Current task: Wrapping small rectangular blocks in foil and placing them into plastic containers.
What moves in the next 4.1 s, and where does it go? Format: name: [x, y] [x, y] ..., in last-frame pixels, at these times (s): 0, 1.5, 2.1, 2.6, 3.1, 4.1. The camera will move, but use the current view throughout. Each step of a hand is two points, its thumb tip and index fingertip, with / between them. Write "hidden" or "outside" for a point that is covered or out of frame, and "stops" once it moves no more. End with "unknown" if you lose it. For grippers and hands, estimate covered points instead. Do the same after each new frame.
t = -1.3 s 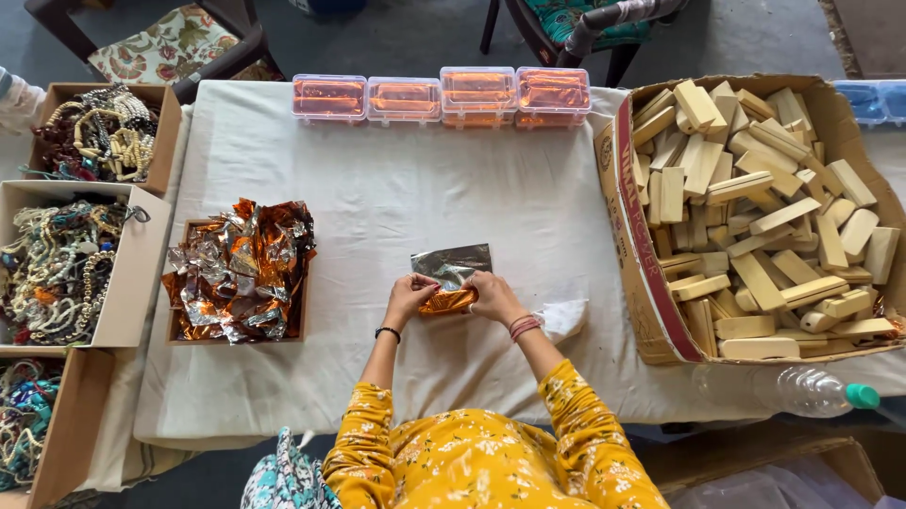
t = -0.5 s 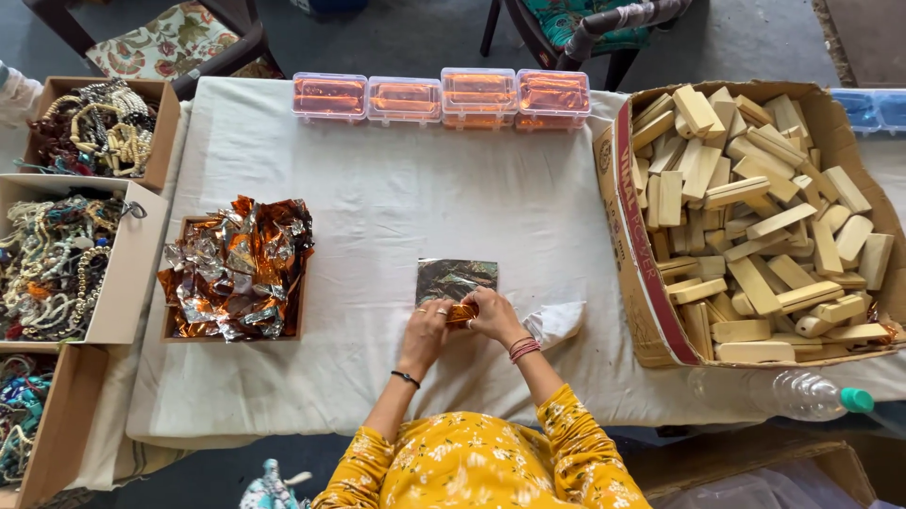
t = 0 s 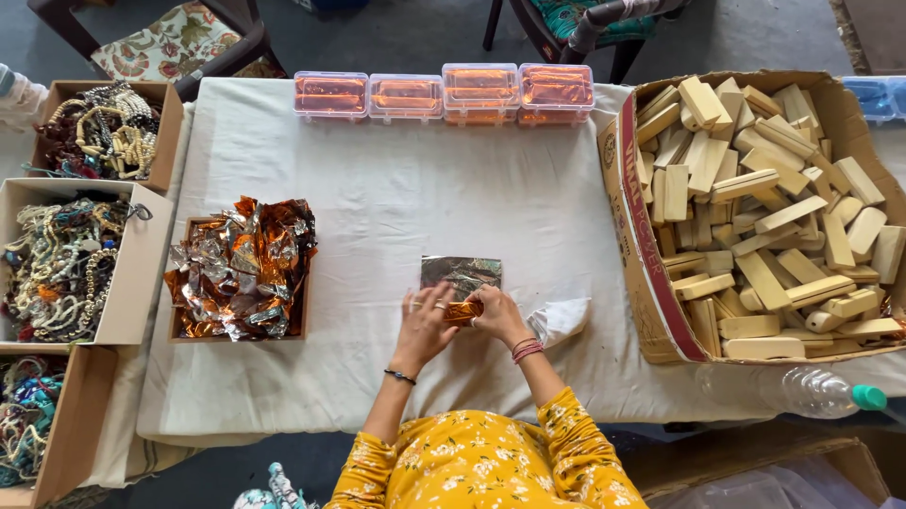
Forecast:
left hand: [454, 329]/[450, 292] [446, 327]/[449, 306] [446, 331]/[447, 307] [445, 329]/[441, 305] [444, 319]/[433, 304] [432, 303]/[412, 286]

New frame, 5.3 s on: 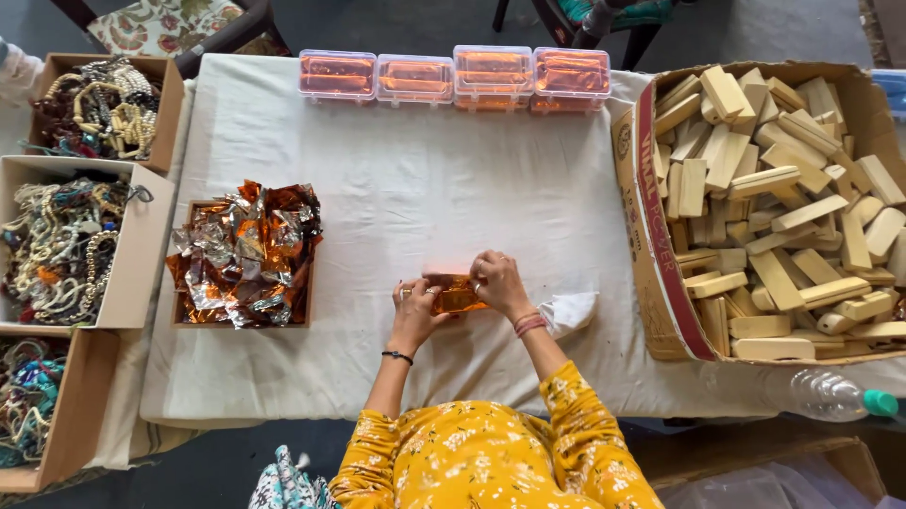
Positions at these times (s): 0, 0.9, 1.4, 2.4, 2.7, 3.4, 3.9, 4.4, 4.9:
block in orange foil: [456, 294] [459, 299] [461, 300] [477, 283] [577, 242] [583, 227] stops
left hand: [448, 315]/[441, 290] [455, 310]/[451, 271] [453, 311]/[450, 298] [440, 311]/[421, 293] [431, 327]/[412, 303] [430, 323]/[407, 299] [432, 355]/[401, 313] [419, 356]/[395, 323] [421, 354]/[397, 320]
right hand: [473, 280]/[474, 275] [476, 310]/[473, 291] [474, 313]/[476, 302] [490, 296]/[490, 277] [573, 243]/[576, 243] [565, 342]/[597, 322] [554, 366]/[586, 338] [564, 364]/[590, 339] [677, 183]/[692, 172]

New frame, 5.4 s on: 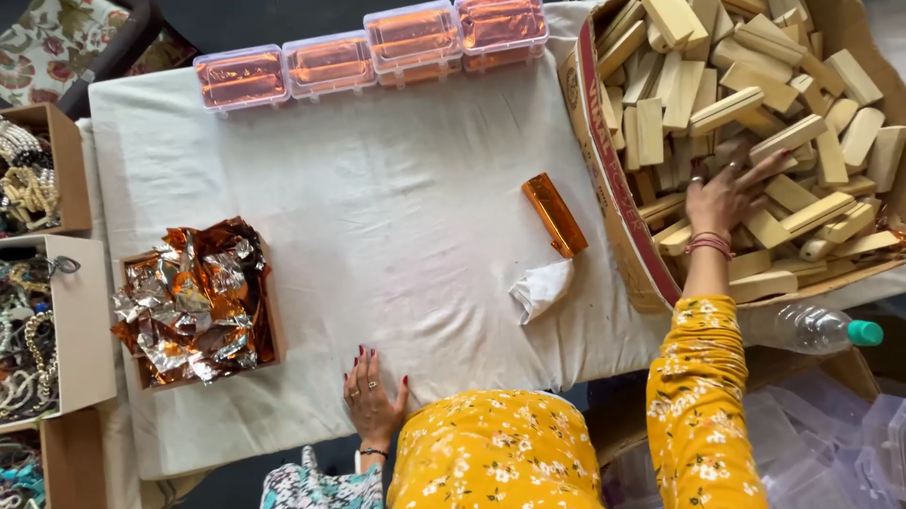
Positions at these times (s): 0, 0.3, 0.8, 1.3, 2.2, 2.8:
pale wooden block: [787, 139] [774, 138] [739, 162] [529, 300] [403, 321] [402, 323]
left hand: [405, 378]/[373, 353] [402, 377]/[372, 352] [402, 378]/[372, 353] [429, 322]/[435, 295] [413, 320]/[414, 330] [411, 319]/[416, 324]
right hand: [695, 176]/[754, 138] [715, 173]/[732, 153] [712, 172]/[731, 158] [563, 263]/[564, 257] [730, 253]/[777, 247] [722, 279]/[734, 266]

